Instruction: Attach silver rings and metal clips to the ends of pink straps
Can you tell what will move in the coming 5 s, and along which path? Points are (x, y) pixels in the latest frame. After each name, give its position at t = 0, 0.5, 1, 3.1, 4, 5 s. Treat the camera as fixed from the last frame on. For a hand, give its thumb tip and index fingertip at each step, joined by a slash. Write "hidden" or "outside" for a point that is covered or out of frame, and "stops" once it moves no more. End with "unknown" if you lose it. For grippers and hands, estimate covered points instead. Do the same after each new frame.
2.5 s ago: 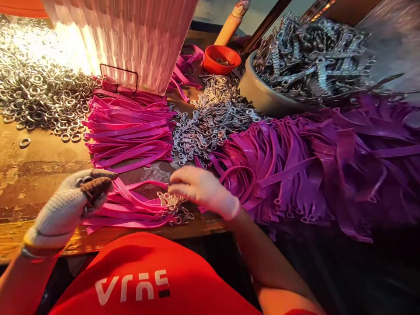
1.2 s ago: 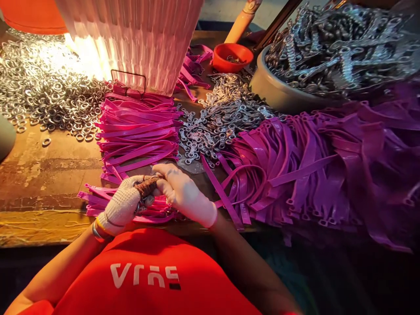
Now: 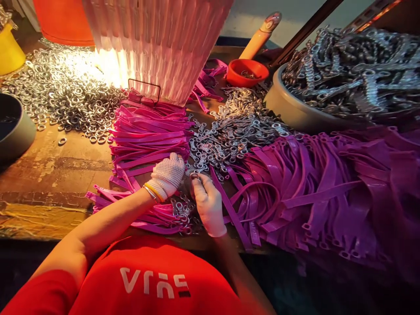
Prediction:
pink strap: (141, 170) (135, 173) (132, 177) (152, 190) hidden hidden
metal clip: (195, 177) (145, 181) (139, 201) hidden hidden hidden
metal clip: hidden hidden hidden (199, 167) (163, 184) (151, 192)
left hand: (177, 162)/(177, 161) (135, 190)/(136, 192) (130, 185)/(136, 185) (135, 190)/(137, 179) (158, 202)/(162, 194) (151, 197)/(146, 206)
right hand: (195, 180)/(190, 177) (147, 182)/(147, 182) (139, 209)/(143, 212) (197, 170)/(201, 170) (158, 189)/(154, 180) (154, 195)/(154, 198)

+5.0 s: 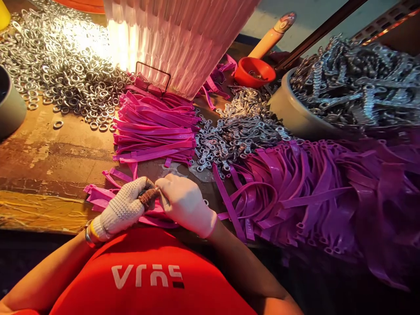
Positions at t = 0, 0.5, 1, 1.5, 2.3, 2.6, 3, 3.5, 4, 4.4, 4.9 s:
pink strap: (152, 155) (152, 155) (131, 164) (143, 194) (153, 194) (157, 190) (155, 202) (156, 189) (166, 190) hidden hidden
metal clip: (156, 186) (163, 163) (142, 173) (151, 182) (150, 183) (158, 184) (170, 187) (184, 191) hidden hidden hidden
metal clip: hidden hidden hidden hidden hidden hidden hidden hidden (194, 162) (171, 179) (168, 183)
handful of silver rings: hidden hidden hidden (118, 204) hidden hidden hidden (107, 202) (138, 203) (146, 205) (143, 206)
left hand: (160, 191)/(153, 200) (141, 183)/(145, 182) (134, 183)/(138, 183) (139, 176)/(141, 180) (154, 188)/(147, 197) (157, 186)/(152, 196) (160, 192)/(153, 204) (134, 174)/(137, 177) (157, 181)/(165, 180) (167, 183)/(160, 198) (165, 180)/(158, 197)
right hand: (160, 189)/(159, 192) (158, 168)/(157, 167) (141, 174)/(143, 173) (150, 185)/(141, 179) (155, 184)/(155, 187) (157, 191)/(155, 179) (158, 198)/(163, 195) (185, 192)/(191, 190) (196, 166)/(190, 164) (170, 185)/(164, 171) (167, 185)/(158, 181)

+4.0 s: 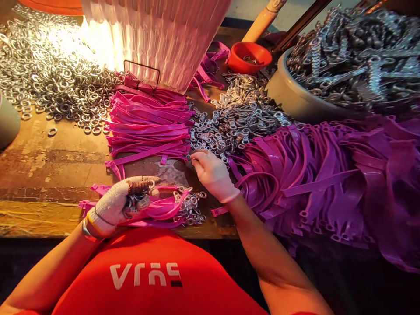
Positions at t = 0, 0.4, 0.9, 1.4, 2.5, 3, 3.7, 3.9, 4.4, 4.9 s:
pink strap: (141, 156) (141, 156) (141, 156) (141, 156) (125, 165) (134, 165) (132, 164) (131, 165) (145, 182) (122, 176)
metal clip: (190, 157) (163, 178) (160, 183) (168, 173) (166, 176) (160, 183) (162, 192) (166, 192) (173, 191) (181, 191)
handful of silver rings: (133, 204) (140, 206) (137, 207) (148, 193) (142, 195) hidden hidden hidden hidden hidden
left hand: (150, 181)/(159, 179) (159, 182)/(155, 198) (158, 179)/(152, 196) (165, 172)/(163, 174) (161, 170)/(156, 184) (151, 189)/(156, 194) (157, 193)/(151, 202) (153, 195)/(154, 202) (125, 186)/(143, 177) (110, 182)/(122, 172)
right hand: (191, 162)/(186, 161) (163, 183)/(156, 170) (160, 184)/(151, 181) (166, 177)/(161, 182) (169, 180)/(159, 171) (164, 182)/(161, 180) (163, 193)/(162, 188) (161, 198)/(166, 195) (155, 211)/(163, 185) (174, 171)/(172, 167)

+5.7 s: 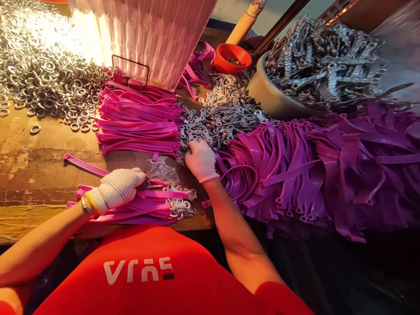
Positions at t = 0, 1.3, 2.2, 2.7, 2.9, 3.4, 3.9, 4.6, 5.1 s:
pink strap: hidden hidden hidden hidden hidden hidden (139, 115) (146, 121) (138, 149)
metal clip: (186, 149) (145, 191) (146, 167) (152, 176) (155, 168) (166, 158) (166, 158) (169, 156) (152, 172)
handful of silver rings: hidden hidden (126, 194) (134, 185) (138, 182) (145, 167) hidden hidden hidden
right hand: (191, 151)/(188, 149) (148, 192)/(146, 195) (144, 175)/(142, 163) (153, 176)/(149, 180) (155, 169)/(150, 168) (166, 158)/(168, 169) (170, 159)/(163, 157) (177, 162)/(168, 156) (162, 174)/(157, 169)

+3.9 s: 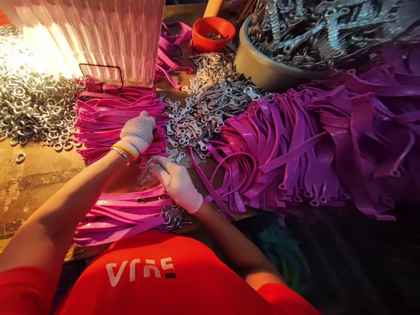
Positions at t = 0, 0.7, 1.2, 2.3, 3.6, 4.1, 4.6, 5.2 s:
pink strap: (118, 125) (119, 134) (118, 163) (132, 200) hidden hidden hidden hidden
metal clip: (154, 163) (154, 162) (141, 181) (174, 189) hidden hidden hidden hidden
metal clip: hidden hidden hidden (170, 156) (143, 191) (145, 180) (149, 179) (165, 166)
left hand: (153, 129)/(151, 127) (151, 145)/(150, 151) (141, 196)/(139, 201) (124, 193)/(127, 200) (141, 202)/(139, 206) (147, 180)/(140, 188) (151, 176)/(142, 186) (153, 134)/(156, 132)
right hand: (154, 167)/(147, 165) (159, 170)/(150, 164) (147, 184)/(143, 178) (177, 165)/(172, 161) (146, 197)/(152, 200) (146, 183)/(149, 185) (144, 184)/(150, 185) (164, 170)/(156, 163)

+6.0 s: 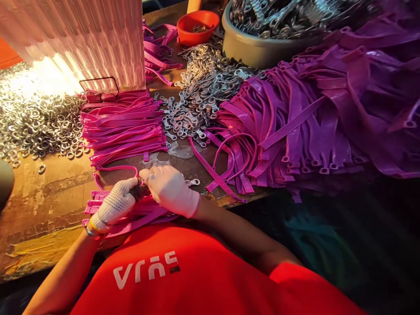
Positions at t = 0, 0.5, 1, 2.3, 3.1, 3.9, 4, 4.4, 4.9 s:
pink strap: (121, 168) (119, 166) (137, 189) hidden hidden hidden hidden hidden hidden
pink strap: hidden hidden hidden hidden hidden hidden (121, 157) (125, 155) (104, 166)
metal clip: (142, 181) (154, 179) (166, 177) hidden hidden hidden hidden hidden hidden
left hand: (143, 189)/(146, 193) (144, 192)/(146, 199) (114, 187)/(116, 172) (132, 188)/(136, 180) (135, 192)/(140, 185) (135, 182)/(136, 194) (134, 178)/(135, 190) (122, 188)/(130, 183) (133, 189)/(142, 173)
right hand: (147, 179)/(145, 177) (151, 194)/(153, 187) (160, 173)/(166, 169) (143, 191)/(139, 180) (131, 188)/(135, 183) (138, 189)/(145, 191) (136, 191)/(142, 189) (152, 145)/(155, 145) (142, 197)/(139, 197)

